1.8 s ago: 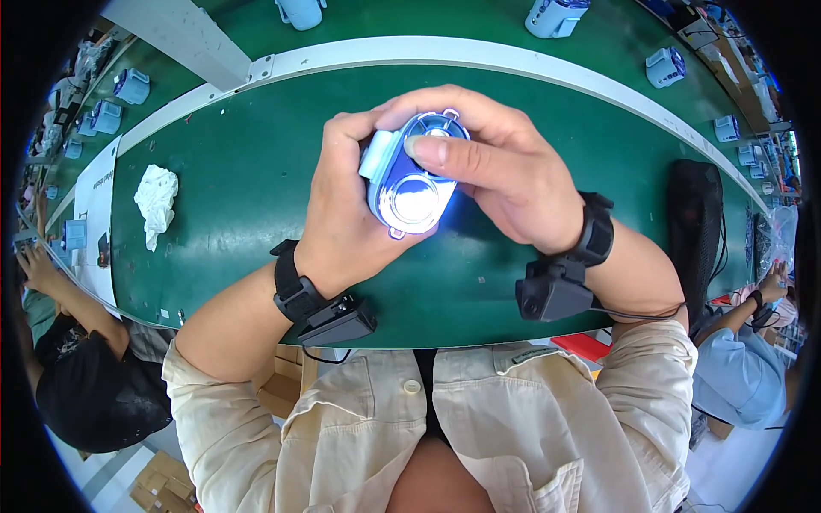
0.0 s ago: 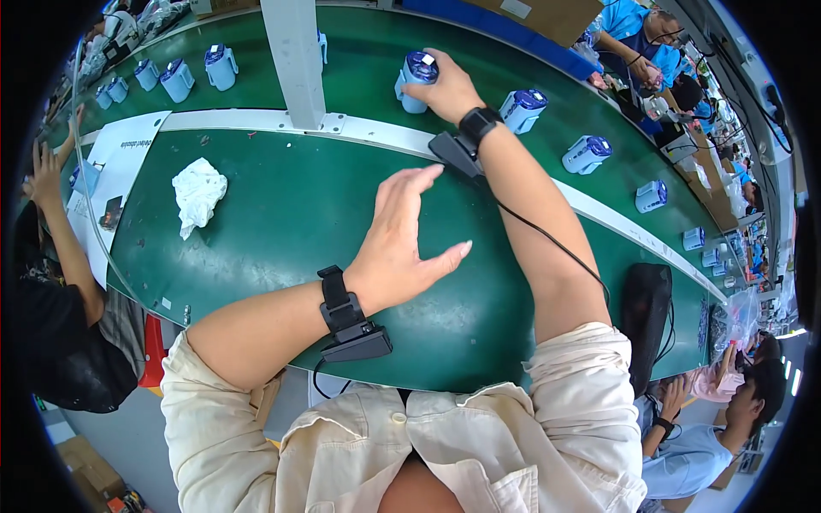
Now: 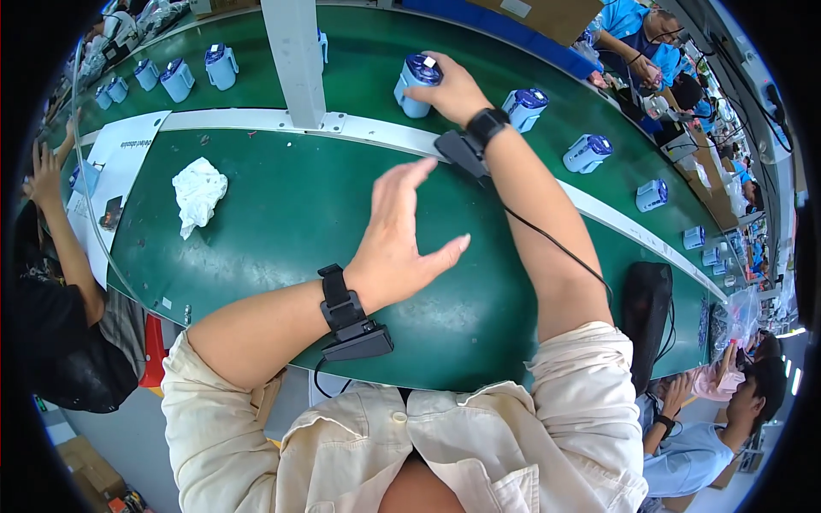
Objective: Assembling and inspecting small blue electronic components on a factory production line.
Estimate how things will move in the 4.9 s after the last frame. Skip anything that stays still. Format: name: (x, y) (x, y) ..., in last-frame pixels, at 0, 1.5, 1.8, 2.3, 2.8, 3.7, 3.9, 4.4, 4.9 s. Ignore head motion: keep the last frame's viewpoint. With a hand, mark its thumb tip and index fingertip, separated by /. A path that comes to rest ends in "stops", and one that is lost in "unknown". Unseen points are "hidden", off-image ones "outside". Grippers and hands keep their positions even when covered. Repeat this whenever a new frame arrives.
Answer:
light blue gadget with purple top: (418, 83) (445, 247) (443, 244) (451, 252) (452, 251) (449, 248) (447, 246) (452, 253) (445, 258)
left hand: (458, 247)/(424, 156) (445, 266)/(427, 215) (447, 269)/(431, 213) (444, 269)/(432, 219) (445, 264)/(439, 219) (440, 260)/(436, 214) (440, 259)/(433, 213) (459, 289)/(447, 231) (459, 292)/(446, 222)
right hand: (410, 88)/(424, 56) (477, 232)/(484, 232) (478, 232)/(479, 221) (486, 246)/(481, 233) (486, 247)/(479, 231) (480, 246)/(477, 227) (480, 249)/(472, 228) (507, 243)/(497, 220) (488, 250)/(475, 207)

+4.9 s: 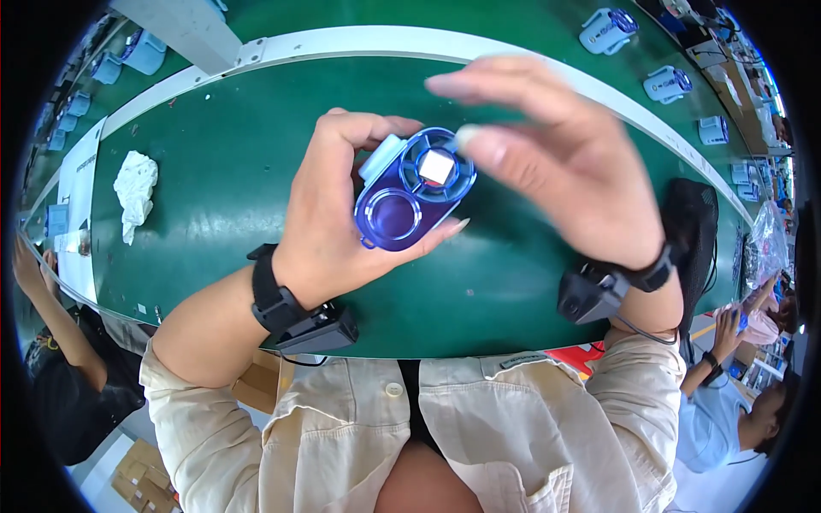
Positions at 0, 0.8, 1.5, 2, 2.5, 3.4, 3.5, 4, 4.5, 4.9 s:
light blue gadget with purple top: (410, 189) (447, 206) (444, 189) (444, 196) (440, 192) (439, 189) (436, 188) (436, 180) (422, 174) (417, 178)
left hand: (443, 230)/(400, 138) (448, 239)/(440, 122) (431, 223)/(447, 123) unknown
right hand: (468, 173)/(436, 108) (526, 194)/(494, 125) (524, 196)/(481, 144) (522, 193)/(490, 148) (510, 184)/(481, 149) (482, 176)/(475, 141) (478, 174)/(474, 133) (474, 152)/(466, 122) (470, 171)/(449, 132) (471, 192)/(457, 147)

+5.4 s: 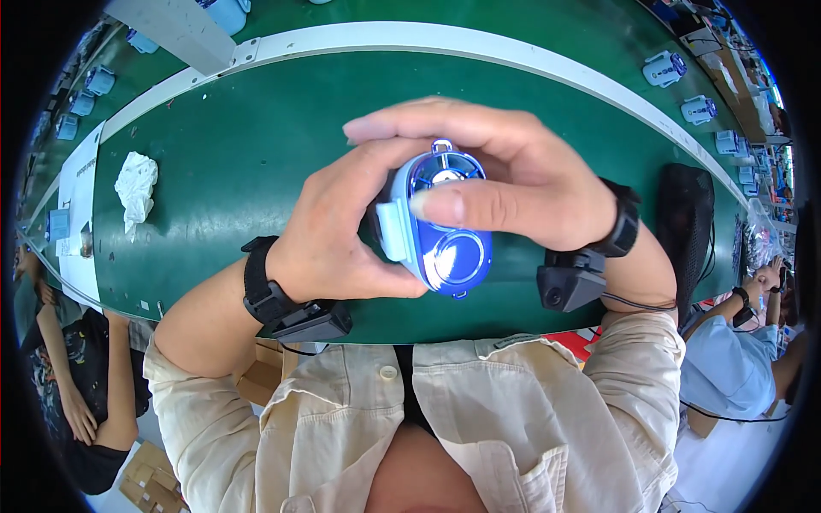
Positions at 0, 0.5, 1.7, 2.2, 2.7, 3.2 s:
light blue gadget with purple top: (436, 221) (427, 205) (415, 161) (608, 29) (615, 28) (615, 28)
light blue gadget with purple top: hidden outside outside outside outside (408, 167)
left hand: (424, 267)/(432, 148) (422, 255)/(419, 142) (409, 206)/(405, 106) (430, 194)/(392, 70) (423, 188)/(383, 74) (434, 230)/(413, 75)
right hand: (433, 201)/(375, 127) (432, 145)/(355, 124) (418, 125)/(361, 83) (620, 7)/(608, 7) outside (453, 216)/(414, 122)

